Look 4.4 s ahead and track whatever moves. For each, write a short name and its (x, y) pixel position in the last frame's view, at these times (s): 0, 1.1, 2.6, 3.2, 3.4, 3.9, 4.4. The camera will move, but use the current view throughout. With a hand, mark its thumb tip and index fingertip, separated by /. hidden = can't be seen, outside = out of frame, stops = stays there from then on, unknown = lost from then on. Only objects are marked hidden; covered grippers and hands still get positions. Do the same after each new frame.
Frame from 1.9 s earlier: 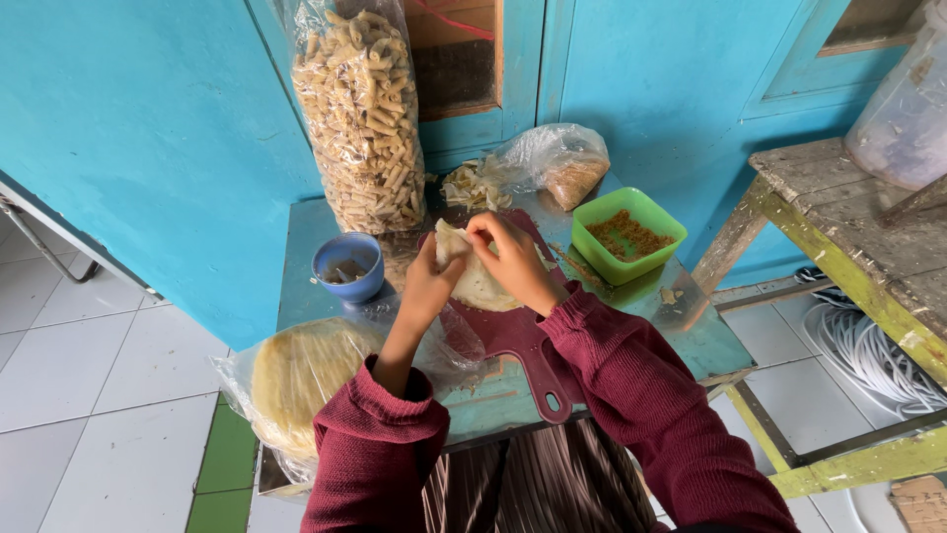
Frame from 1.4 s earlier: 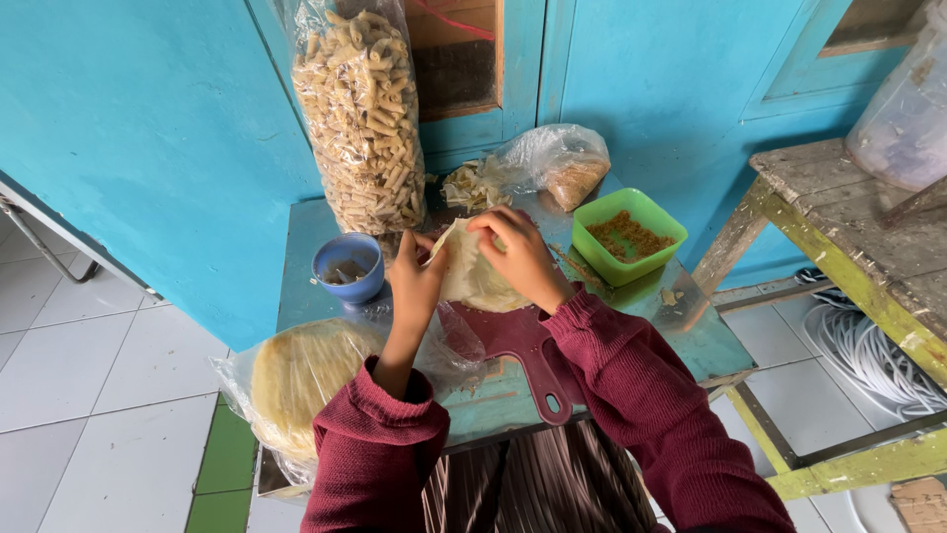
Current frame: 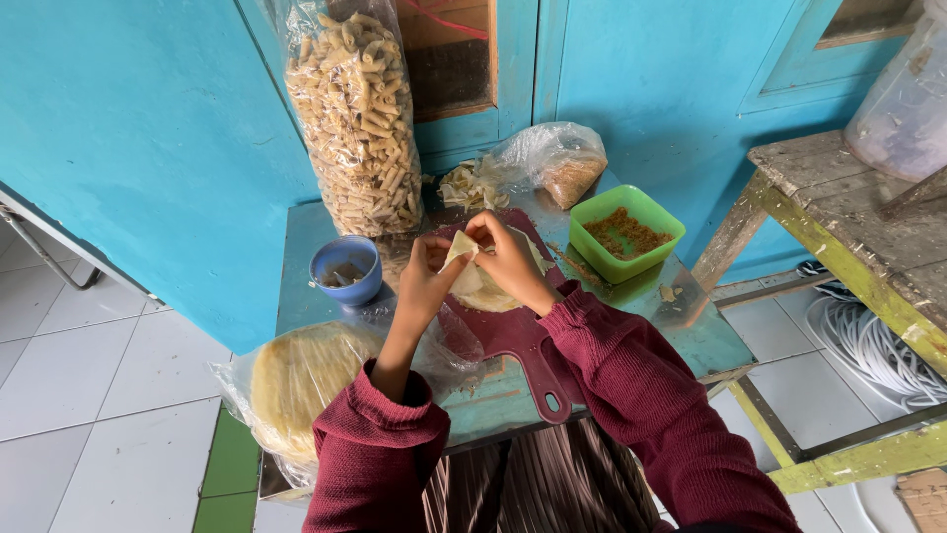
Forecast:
left hand: (464, 256)/(444, 248) (447, 259)/(431, 254) (451, 260)/(442, 254) (450, 271)/(435, 257) stops
right hand: (468, 251)/(471, 233) (462, 258)/(459, 249) (463, 263)/(459, 256) (467, 259)/(471, 254) (470, 259)/(470, 257) (469, 268)/(468, 261) (469, 254)/(469, 267)

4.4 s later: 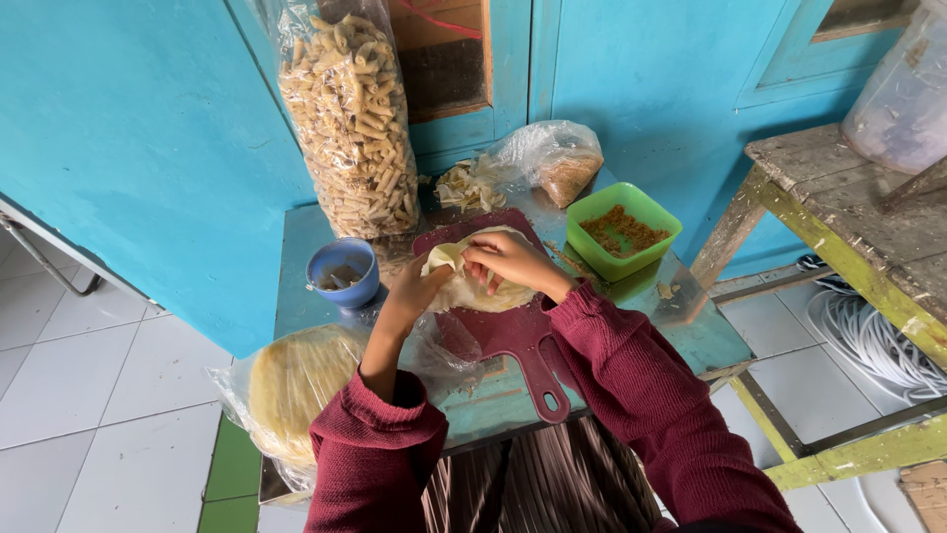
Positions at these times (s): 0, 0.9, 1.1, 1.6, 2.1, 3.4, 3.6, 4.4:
thin round pastry wrapper: (451, 274) (455, 271) (449, 273) (450, 272) (457, 271) (494, 251) (474, 255) (488, 242)
left hand: (447, 268)/(452, 262) (440, 266)/(441, 257) (442, 261)/(442, 254) (454, 274)/(460, 275) (452, 261)/(458, 258) (470, 206)/(493, 208) (464, 235)/(456, 238) (462, 242)/(467, 226)
right hand: (467, 254)/(468, 267) (473, 263)/(483, 254) (461, 264)/(473, 262) (473, 263)/(484, 260) (471, 273)/(464, 222) (523, 200)/(503, 219) (508, 210)/(503, 190) (514, 222)/(513, 219)

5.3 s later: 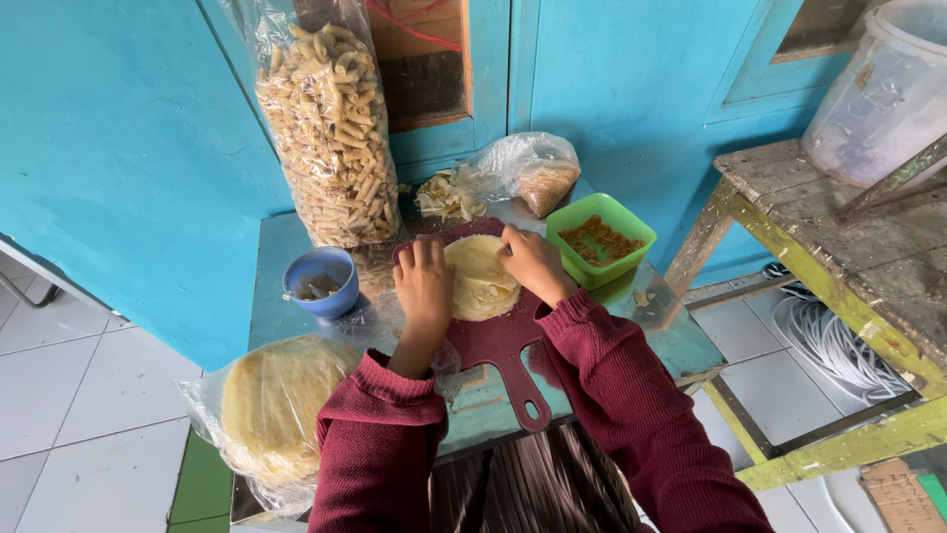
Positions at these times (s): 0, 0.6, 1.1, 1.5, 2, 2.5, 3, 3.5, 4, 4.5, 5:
clear plastic bag of pastry wrappers: (281, 406) (281, 406) (281, 406) (315, 401) (349, 401) (363, 392) (370, 383) (365, 372) (323, 380) stops
thick stack of round pastry wrappers: hidden hidden hidden hidden hidden (383, 371) (378, 361) (411, 324) (478, 216) (465, 230) (448, 247)
left hand: (451, 267)/(436, 245) (464, 291)/(446, 261) (397, 355)/(387, 319) (343, 363)/(304, 332) (343, 339)/(340, 328) (334, 323)/(337, 332) (301, 311)/(328, 342) (295, 324)/(284, 367) (420, 259)/(406, 232) (466, 207)/(469, 215) (451, 256)/(451, 260)
right hand: (499, 250)/(507, 240) (458, 282)/(460, 238) (460, 266)/(456, 250) (416, 328)/(413, 330) (412, 352)/(399, 320) (390, 359)/(380, 319) (385, 350)/(388, 302) (442, 305)/(438, 282) (520, 203)/(528, 182) (426, 307)/(442, 297) (433, 265)/(433, 261)

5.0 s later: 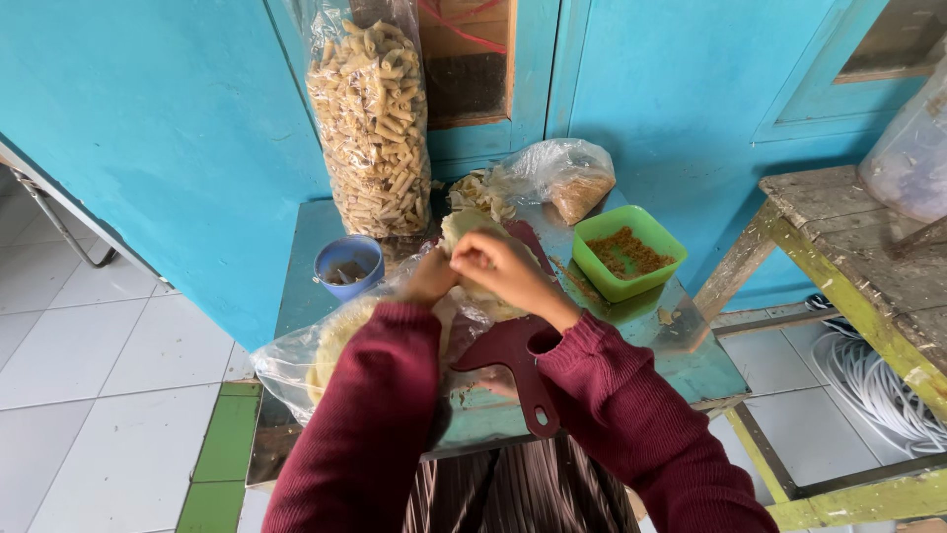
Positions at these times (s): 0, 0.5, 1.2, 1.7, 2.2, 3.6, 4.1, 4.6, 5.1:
thick stack of round pastry wrappers: (476, 246) (450, 272) (455, 238) (471, 242) (467, 244) (474, 252) (486, 259) (443, 242) (427, 244)
thin round pastry wrapper: hidden hidden hidden hidden hidden (495, 240) (503, 237) (523, 227) (531, 221)
left hand: (478, 255)/(478, 259) (426, 267)/(440, 258) (458, 262)/(462, 248) (473, 254)/(475, 240) (478, 257)/(472, 243) (469, 261)/(466, 227) (472, 274)/(471, 230) (410, 254)/(418, 218) (386, 255)/(397, 223)
right hand: (459, 262)/(460, 258) (458, 287)/(450, 269) (474, 260)/(477, 252) (491, 256)/(497, 241) (493, 253)/(496, 243) (505, 232)/(514, 228) (505, 227)/(499, 231) (562, 193)/(559, 196) (587, 182)/(582, 187)

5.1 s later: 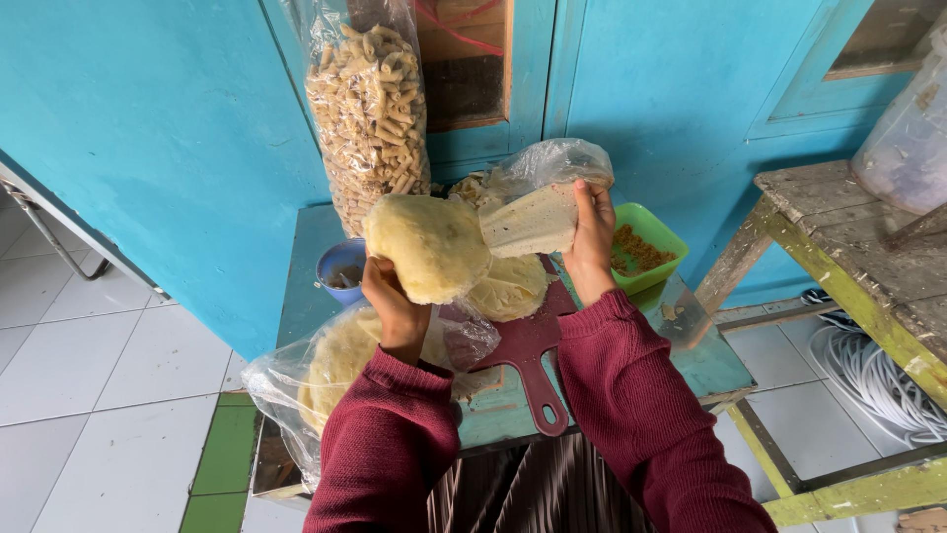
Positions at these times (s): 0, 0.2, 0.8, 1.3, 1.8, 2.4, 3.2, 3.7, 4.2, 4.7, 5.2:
thick stack of round pastry wrappers: (426, 247) (414, 251) (416, 250) (420, 251) (417, 242) (412, 242) (416, 242) (410, 241) (414, 240) (446, 240) (444, 234)
thin round pastry wrapper: (530, 222) (556, 219) (525, 210) (501, 271) (502, 277) (501, 278) (502, 277) (498, 287) stops
left hand: (386, 259)/(395, 227) (372, 260)/(387, 237) (381, 252)/(380, 214) (383, 253)/(383, 218) (374, 248)/(378, 225) (381, 249)/(380, 224) (387, 245)/(387, 222) (383, 248)/(381, 224) (390, 247)/(384, 223) (442, 251)/(436, 223) (461, 258)/(445, 220)
right hand: (584, 183)/(579, 187) (604, 176)/(601, 181) (530, 204)/(534, 200) (477, 275)/(481, 265) (520, 228)/(516, 230) (520, 241)/(526, 239) (524, 245)/(537, 234) (476, 293)/(483, 287) (474, 290)/(480, 285) (474, 252)/(473, 243) (478, 256)/(468, 240)

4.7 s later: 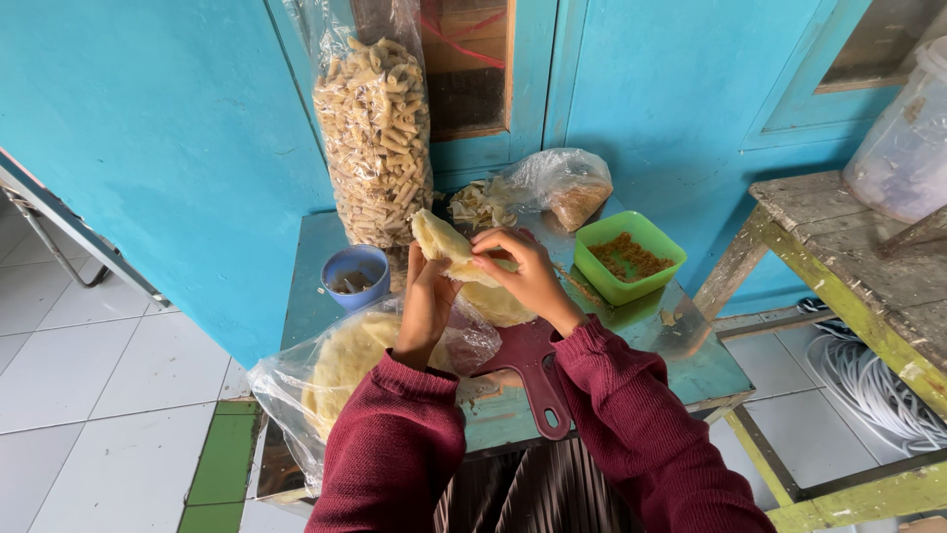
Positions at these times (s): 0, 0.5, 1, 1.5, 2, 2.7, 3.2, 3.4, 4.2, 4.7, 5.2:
thick stack of round pastry wrappers: (447, 247) (445, 242) (448, 244) (454, 247) (463, 266) (467, 277) (410, 270) stops
thin round pastry wrapper: hidden hidden hidden hidden (493, 253) (516, 245) (528, 258) (543, 234) (501, 285) stops
left hand: (443, 258)/(437, 230) (462, 265)/(446, 228) (455, 263)/(438, 225) (460, 268)/(444, 229) (461, 276)/(449, 239) (436, 281)/(450, 243) (382, 271)/(382, 275) (383, 269)/(384, 268) (384, 269)/(382, 237) (387, 272)/(377, 228) (388, 274)/(375, 228)
right hand: (475, 259)/(474, 250) (478, 263)/(469, 248) (479, 265)/(468, 247) (486, 256)/(478, 252) (506, 233)/(502, 231) (529, 209)/(542, 209) (531, 215)/(532, 206) (539, 197)/(542, 190) (526, 233)/(526, 232) (527, 271)/(538, 266) (532, 267)/(542, 260)

